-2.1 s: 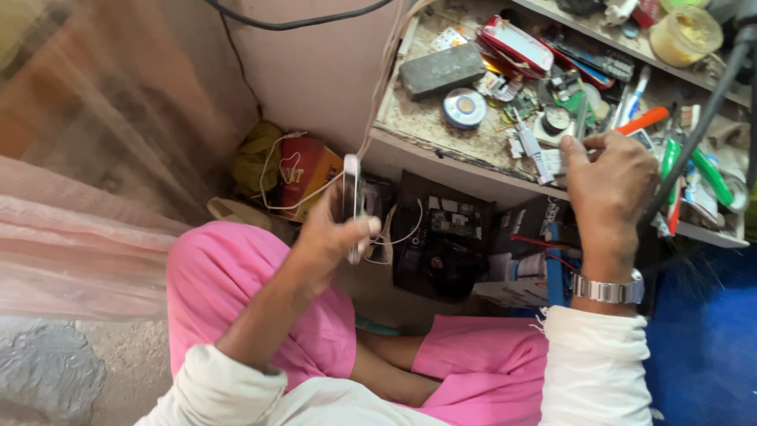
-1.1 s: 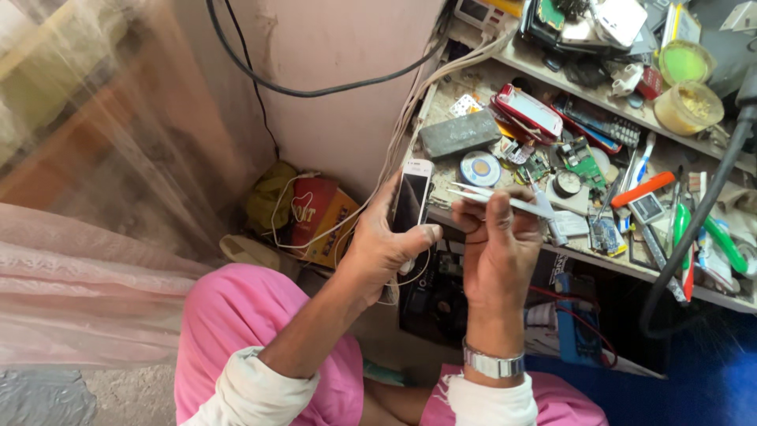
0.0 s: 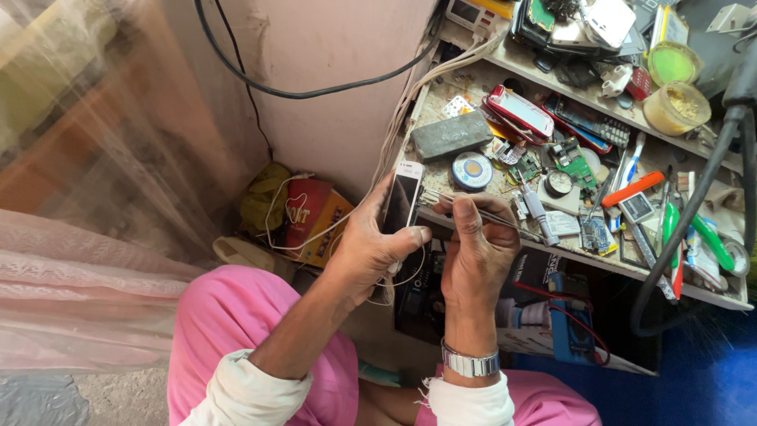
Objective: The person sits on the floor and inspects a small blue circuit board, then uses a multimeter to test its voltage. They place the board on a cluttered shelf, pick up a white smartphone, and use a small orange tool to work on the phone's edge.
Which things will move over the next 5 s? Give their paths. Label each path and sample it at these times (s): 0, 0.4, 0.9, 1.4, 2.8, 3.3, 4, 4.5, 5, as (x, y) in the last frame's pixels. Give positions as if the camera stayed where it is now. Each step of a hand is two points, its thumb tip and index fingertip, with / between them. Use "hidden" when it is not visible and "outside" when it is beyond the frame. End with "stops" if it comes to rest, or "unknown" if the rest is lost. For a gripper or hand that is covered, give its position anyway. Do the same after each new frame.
white smartphone: (400, 209) (401, 208) (402, 208) (402, 206) (260, 302) (220, 361) (212, 379) stops
metal tweezers: (475, 211) (477, 211) (476, 209) (481, 209) (514, 303) (478, 353) (461, 398) (457, 409) (507, 393)
left hand: (425, 236)/(411, 171) (427, 237)/(413, 169) (428, 236)/(413, 168) (428, 237)/(411, 166) (289, 320)/(246, 250) (251, 371)/(185, 314) (399, 383)/(401, 350) (394, 386)/(391, 381) (405, 361)/(397, 363)
right hand: (461, 206)/(464, 201) (460, 203)/(463, 198) (460, 203)/(464, 198) (458, 201)/(462, 198) (501, 297)/(494, 283) (457, 349)/(462, 332) (430, 401)/(436, 394) (424, 416)/(426, 412) (485, 394)/(495, 373)

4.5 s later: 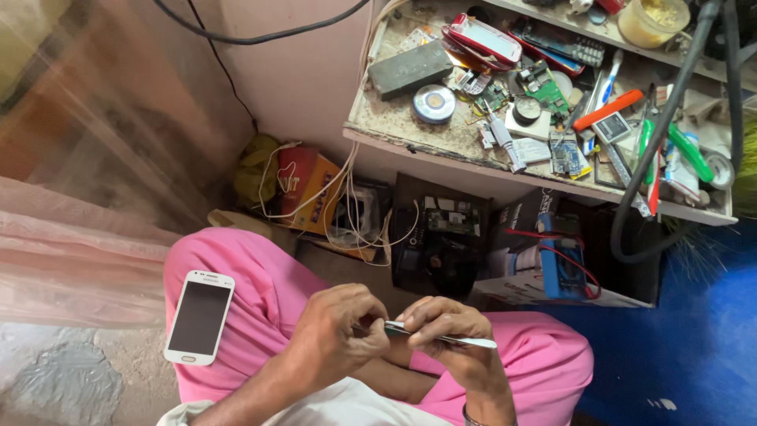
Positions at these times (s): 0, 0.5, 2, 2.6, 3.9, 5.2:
metal tweezers: (440, 336) (488, 316) (468, 309) (371, 318) (360, 309) (360, 316)
orange utility knife: (608, 109) (608, 109) (608, 109) (608, 109) (431, 275) (406, 287)
left hand: (380, 322)/(376, 317) (389, 298)/(382, 302) (409, 295)/(415, 303) (368, 288)/(380, 293) (370, 299)/(379, 306) (377, 310)/(380, 315)
right hand: (412, 349)/(414, 345) (470, 323)/(479, 302) (446, 306)/(456, 299) (597, 152)/(592, 141) (431, 280)/(431, 257) (411, 301)/(407, 277)

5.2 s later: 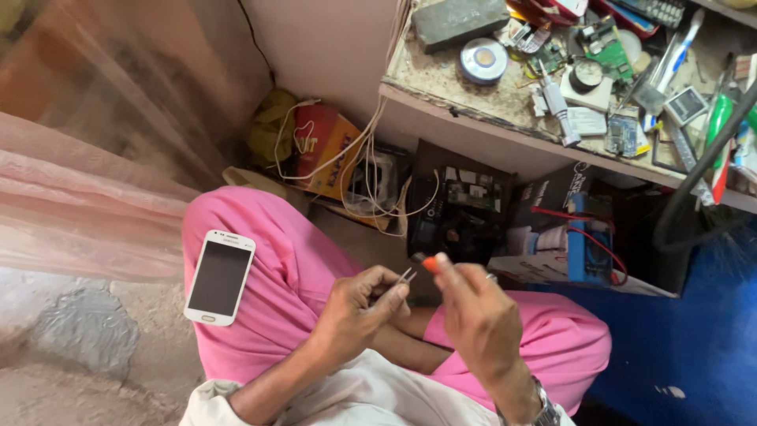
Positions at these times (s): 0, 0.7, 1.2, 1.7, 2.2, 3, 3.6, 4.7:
metal tweezers: (384, 293) (383, 288) (385, 289) (384, 286) (371, 276) (388, 273) (406, 283) (382, 273)
orange utility knife: (438, 267) (431, 282) (426, 279) (426, 279) (481, 297) (469, 313) (457, 308) (469, 302)
left hand: (404, 289)/(404, 293) (399, 282)/(403, 291) (401, 284)/(405, 289) (399, 282)/(404, 290) (383, 271)/(388, 278) (415, 271)/(412, 255) (421, 279)/(425, 257) (404, 270)/(400, 260)
right hand: (442, 283)/(440, 257) (441, 287)/(441, 263) (434, 282)/(434, 259) (439, 284)/(438, 261) (499, 258)/(455, 244) (520, 277)/(430, 252) (455, 326)/(426, 260) (465, 268)/(441, 289)

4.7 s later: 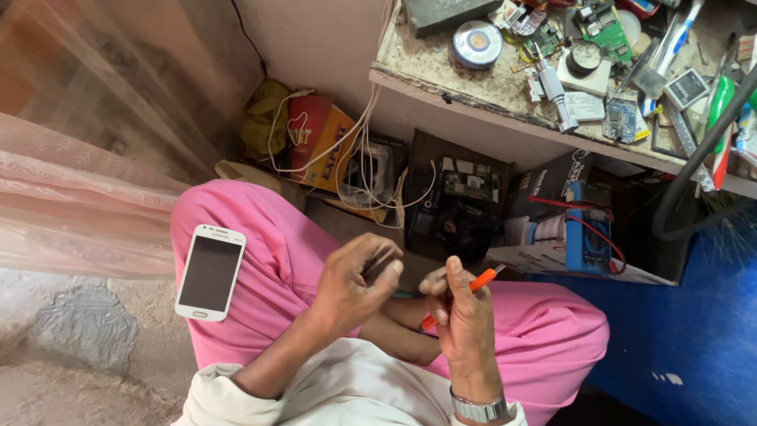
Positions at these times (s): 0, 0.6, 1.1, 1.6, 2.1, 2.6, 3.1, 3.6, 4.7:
metal tweezers: (375, 266) (393, 258) (394, 257) (387, 251) (386, 258) (393, 259) (390, 260) (384, 257) (381, 257)
orange utility knife: (464, 295) (442, 311) (440, 308) (432, 307) (433, 309) (438, 306) (432, 305) stops
left hand: (397, 263)/(393, 253) (429, 266)/(426, 264) (423, 258)/(421, 266) (413, 240)/(411, 264) (418, 253)/(409, 268) (419, 266)/(424, 264) (422, 265)/(420, 266) (413, 246)/(407, 262) (404, 245)/(408, 262)
right hand: (459, 261)/(436, 282) (472, 277)/(402, 260) (473, 284)/(395, 260) (458, 299)/(390, 260) (456, 294)/(388, 262) (464, 290)/(397, 263) (447, 288)/(390, 263) (432, 292)/(389, 256) (425, 302)/(388, 257)

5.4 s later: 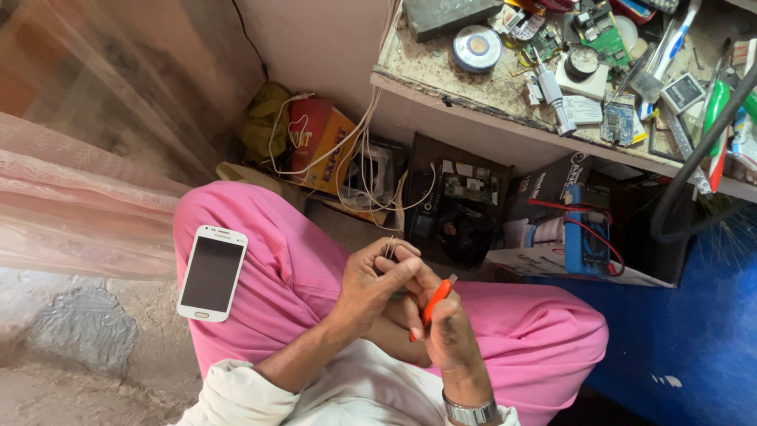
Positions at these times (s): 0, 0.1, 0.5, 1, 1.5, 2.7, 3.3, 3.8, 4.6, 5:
metal tweezers: (387, 254) (387, 254) (387, 251) (387, 252) (386, 249) (388, 264) (384, 264) (381, 264) (382, 269) (379, 299)
orange utility knife: (434, 304) (433, 304) (431, 298) (430, 303) (427, 304) (432, 297) (496, 276) (566, 151) (439, 258) (437, 253)
left hand: (414, 262)/(415, 256) (413, 260)/(413, 258) (417, 257)/(414, 257) (414, 259)/(415, 257) (410, 252)/(413, 257) (420, 274)/(417, 249) (359, 229)/(380, 232) (392, 265)/(392, 262) (385, 261)/(404, 270) (384, 262)/(403, 290)
right hand: (458, 307)/(399, 249) (452, 309)/(398, 246) (442, 309)/(397, 249) (445, 303)/(396, 248) (447, 305)/(393, 246) (465, 295)/(404, 241) (508, 246)/(464, 234) (576, 168)/(563, 135) (445, 266)/(443, 247) (442, 263)/(441, 243)

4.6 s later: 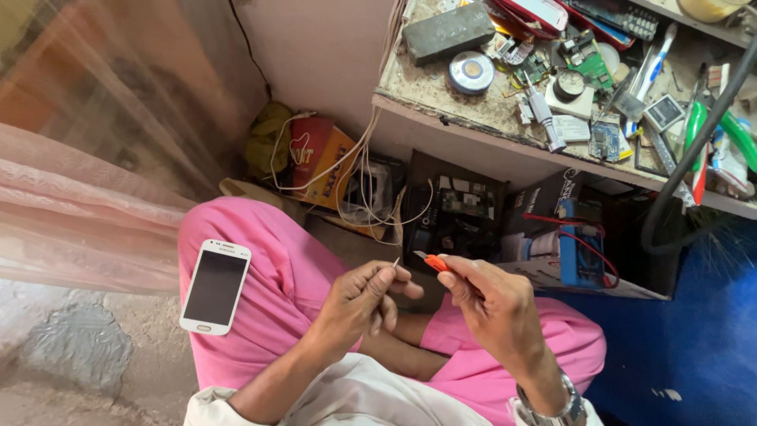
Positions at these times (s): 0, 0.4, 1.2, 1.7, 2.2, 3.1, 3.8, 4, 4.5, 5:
metal tweezers: (386, 277) (383, 306) (396, 300) (389, 309) (388, 316) (392, 298) (390, 283) (395, 283) (394, 283) (388, 280)
orange utility knife: (441, 265) (440, 260) (441, 266) (443, 266) (440, 263) (446, 277) (444, 273) (432, 283) (429, 285) (455, 275)
left hand: (388, 269)/(407, 278) (388, 270)/(406, 297) (404, 290)/(402, 300) (400, 289)/(403, 305) (401, 296)/(401, 310) (411, 294)/(402, 294) (395, 292)/(395, 278) (394, 292)/(396, 278) (402, 287)/(383, 254) (402, 280)/(390, 274)
right hand: (447, 272)/(445, 254) (445, 270)/(443, 250) (442, 275)/(445, 256) (442, 276)/(447, 255) (440, 274)/(443, 254) (446, 283)/(451, 263) (441, 284)/(448, 267) (437, 288)/(443, 271) (428, 294)/(434, 274) (455, 285)/(460, 264)

